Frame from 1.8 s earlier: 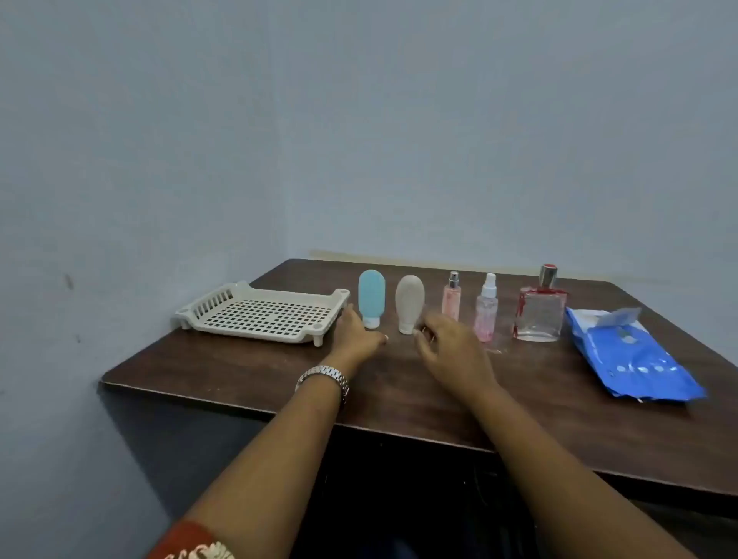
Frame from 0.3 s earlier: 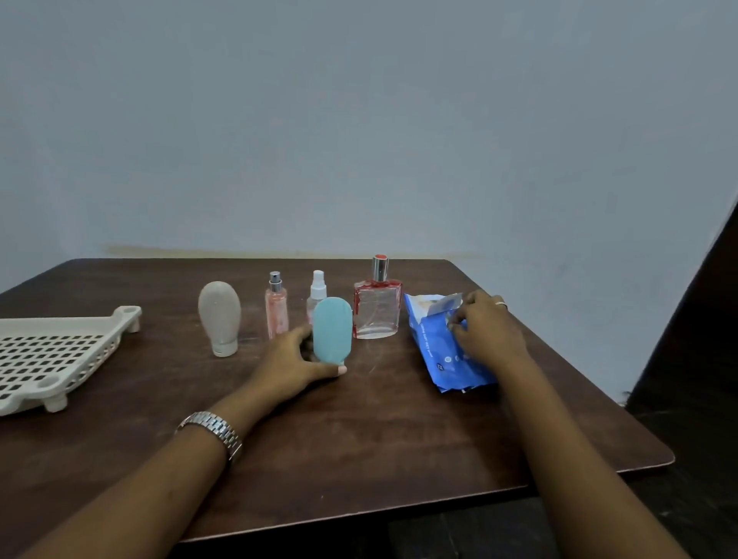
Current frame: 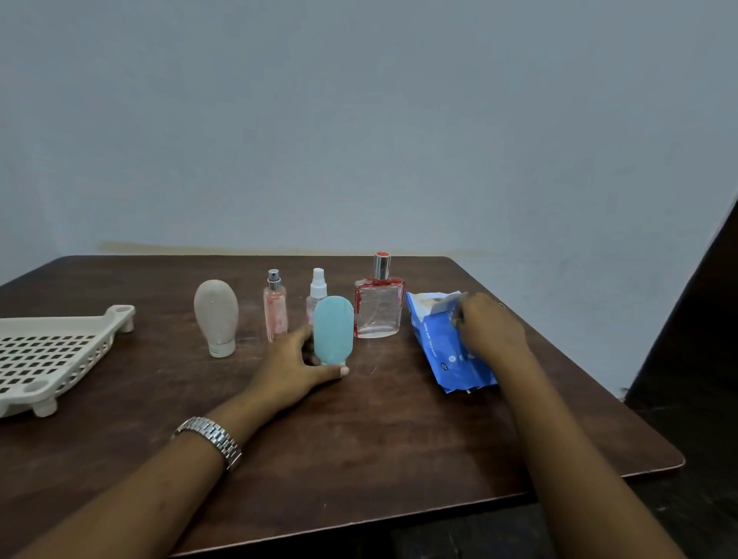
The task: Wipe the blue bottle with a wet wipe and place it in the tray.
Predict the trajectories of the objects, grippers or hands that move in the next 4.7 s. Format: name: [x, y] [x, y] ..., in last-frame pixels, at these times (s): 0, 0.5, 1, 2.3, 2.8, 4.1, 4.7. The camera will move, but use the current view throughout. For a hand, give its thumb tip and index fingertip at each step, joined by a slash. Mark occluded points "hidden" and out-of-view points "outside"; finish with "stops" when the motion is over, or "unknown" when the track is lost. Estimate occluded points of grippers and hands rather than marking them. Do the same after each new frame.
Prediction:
light blue squeeze bottle: [333, 331] [333, 332] [332, 332] [325, 313] [325, 313] [325, 313] [332, 336]
white wet wipe: hidden [479, 302] [406, 317] [350, 345] [373, 345] [337, 340] [399, 318]
left hand: [349, 364]/[329, 322] [350, 363]/[329, 321] [352, 363]/[324, 323] [342, 333]/[319, 334] [311, 353]/[351, 350] [342, 362]/[338, 284] [340, 370]/[310, 306]
right hand: [466, 315]/[460, 315] [489, 270]/[478, 285] [419, 272]/[425, 276] [371, 287]/[363, 300] [413, 326]/[400, 315] [312, 349]/[337, 328] [397, 317]/[397, 311]

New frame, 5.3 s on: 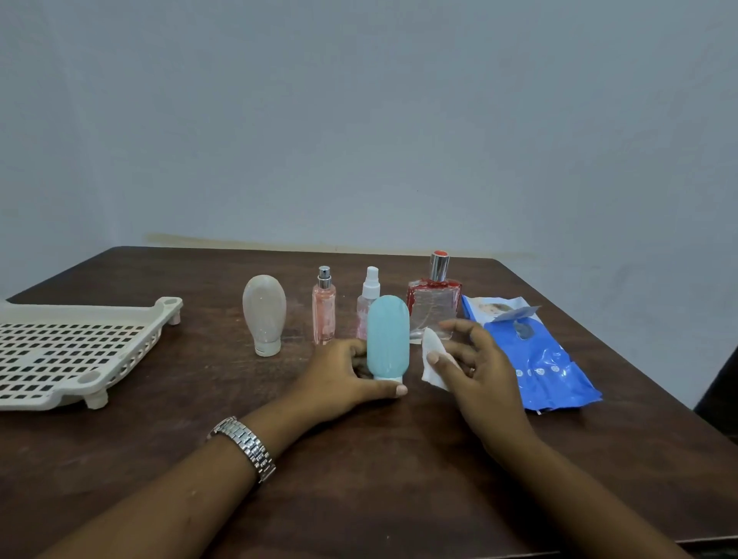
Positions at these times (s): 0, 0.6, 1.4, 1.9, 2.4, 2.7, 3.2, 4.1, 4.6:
light blue squeeze bottle: [387, 340] [382, 339] [380, 339] [382, 339] [374, 342] [387, 342] [379, 353] [371, 353] [370, 351]
white wet wipe: [435, 358] [419, 385] [419, 377] [415, 384] [410, 373] [426, 376] [420, 380] [403, 384] [390, 369]
left hand: [406, 388]/[393, 348] [405, 387]/[393, 360] [405, 385]/[392, 360] [403, 385]/[388, 354] [406, 386]/[382, 353] [401, 357]/[400, 360] [382, 384]/[387, 343] [377, 380]/[386, 353] [379, 379]/[384, 352]
right hand: [429, 352]/[435, 330] [411, 376]/[400, 357] [412, 364]/[403, 347] [405, 373]/[397, 358] [402, 361]/[396, 348] [414, 361]/[410, 350] [408, 365]/[403, 356] [405, 378]/[392, 363] [397, 378]/[384, 365]

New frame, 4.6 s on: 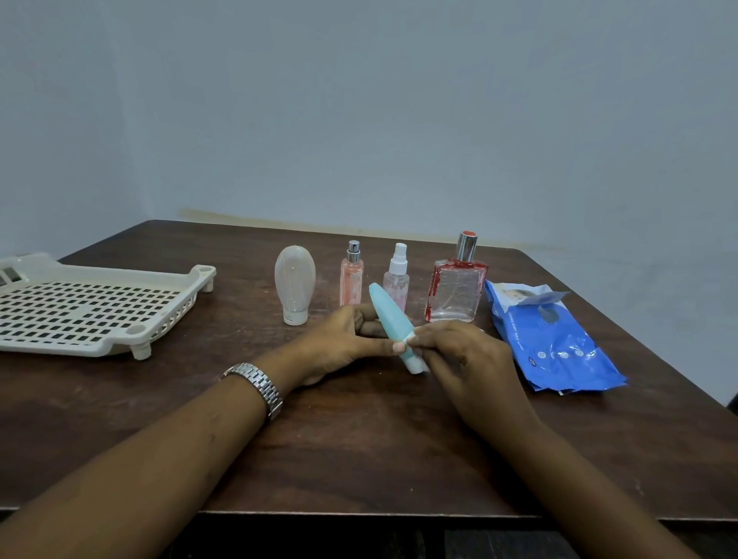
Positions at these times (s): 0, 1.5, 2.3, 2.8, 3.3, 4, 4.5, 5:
white wet wipe: [415, 341] [442, 349] [440, 347] [440, 333] [421, 325] hidden hidden hidden
left hand: [404, 350]/[409, 327] [407, 363]/[413, 320] [407, 358]/[417, 327] [408, 355]/[420, 321] [406, 356]/[415, 325] [411, 351]/[405, 321] [404, 351]/[399, 332] [400, 352]/[395, 334]
right hand: [422, 350]/[410, 336] [427, 339]/[420, 326] [430, 338]/[419, 326] [432, 323]/[419, 315] [423, 326]/[410, 310] [420, 333]/[402, 315] [407, 348]/[390, 333] [401, 344]/[382, 338]

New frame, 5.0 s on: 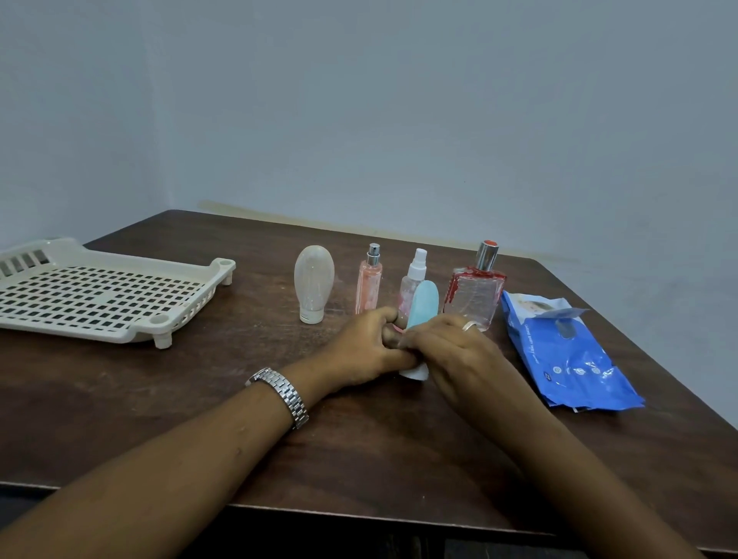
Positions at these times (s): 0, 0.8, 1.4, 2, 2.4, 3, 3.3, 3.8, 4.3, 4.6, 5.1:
white wet wipe: hidden [423, 334] [429, 326] [447, 328] [448, 324] [454, 313] [456, 315] [448, 306] [450, 312] [442, 302] [444, 300]
left hand: [415, 357]/[411, 339] [424, 351]/[412, 334] [416, 356]/[418, 325] [414, 349]/[421, 321] [413, 348]/[421, 322] [414, 342]/[420, 327] [414, 341]/[422, 325] [413, 344]/[423, 331] [424, 341]/[424, 328] stops
right hand: [419, 349]/[399, 342] [416, 335]/[418, 317] [432, 315]/[426, 300] [442, 316]/[437, 308] [443, 310]/[438, 300] [450, 299]/[440, 288] [448, 302]/[438, 291] [441, 297]/[431, 287] [445, 306]/[432, 299] [439, 301]/[431, 288] [446, 298]/[440, 283]

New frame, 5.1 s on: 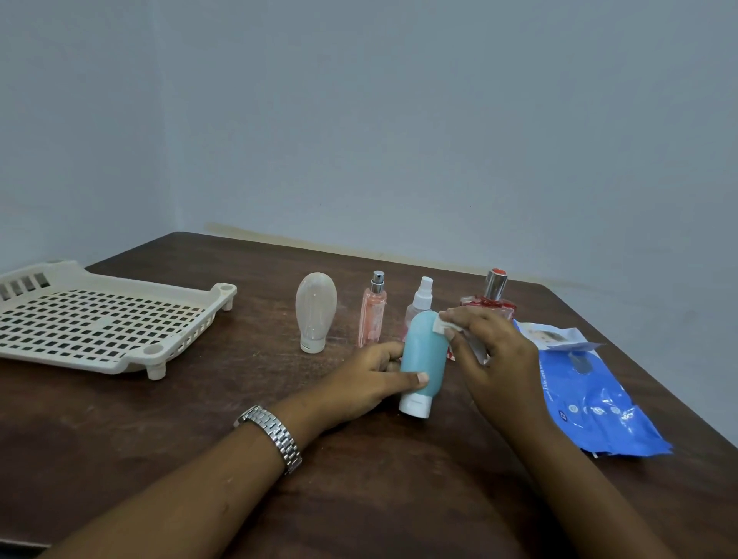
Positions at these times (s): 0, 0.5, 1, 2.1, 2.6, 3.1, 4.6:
light blue squeeze bottle: [424, 360] [421, 361] [424, 362] [408, 370] [405, 368] [418, 356] [404, 346]
white wet wipe: [451, 331] [428, 336] [436, 322] [408, 339] [435, 334] [461, 328] [434, 386]
left hand: [427, 377]/[430, 361] [431, 378]/[431, 363] [428, 376]/[427, 370] [416, 377]/[424, 368] [422, 372]/[421, 368] [416, 376]/[423, 363] [406, 368]/[416, 347]
right hand: [453, 329]/[447, 313] [440, 339]/[430, 323] [449, 323]/[434, 310] [420, 334]/[406, 328] [416, 346]/[401, 342] [450, 313]/[442, 306] [415, 375]/[417, 371]

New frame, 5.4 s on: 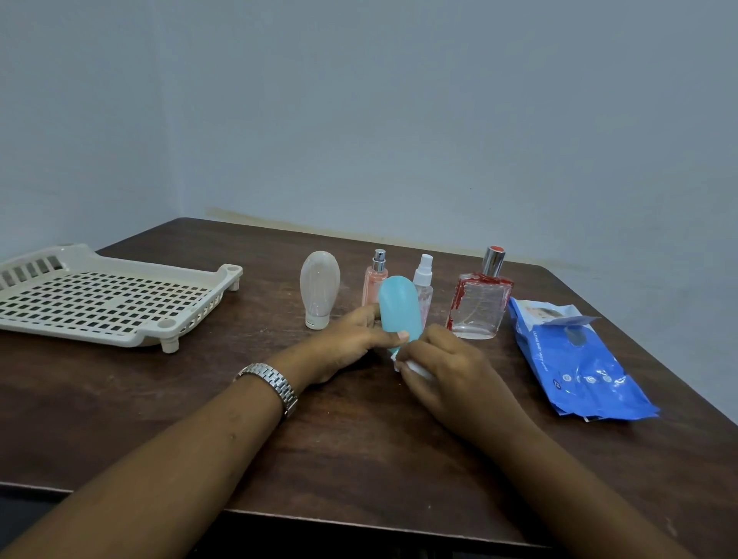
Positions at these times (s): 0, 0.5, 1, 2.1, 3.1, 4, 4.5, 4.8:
light blue squeeze bottle: [400, 317] [401, 320] [399, 318] [421, 326] [383, 320] [371, 327] stops
white wet wipe: [414, 367] [436, 359] [431, 375] [451, 344] [417, 349] [392, 358] [399, 348] [404, 348]
left hand: [412, 337]/[410, 319] [411, 335]/[409, 318] [403, 337]/[405, 316] [401, 340]/[402, 305] [358, 264]/[400, 294] [341, 264]/[397, 317] stops
right hand: [403, 360]/[401, 361] [415, 351]/[415, 349] [414, 357]/[416, 355] [445, 323]/[449, 310] [413, 339]/[425, 314] [394, 354]/[383, 336] [406, 349]/[394, 338] [393, 356]/[390, 346]

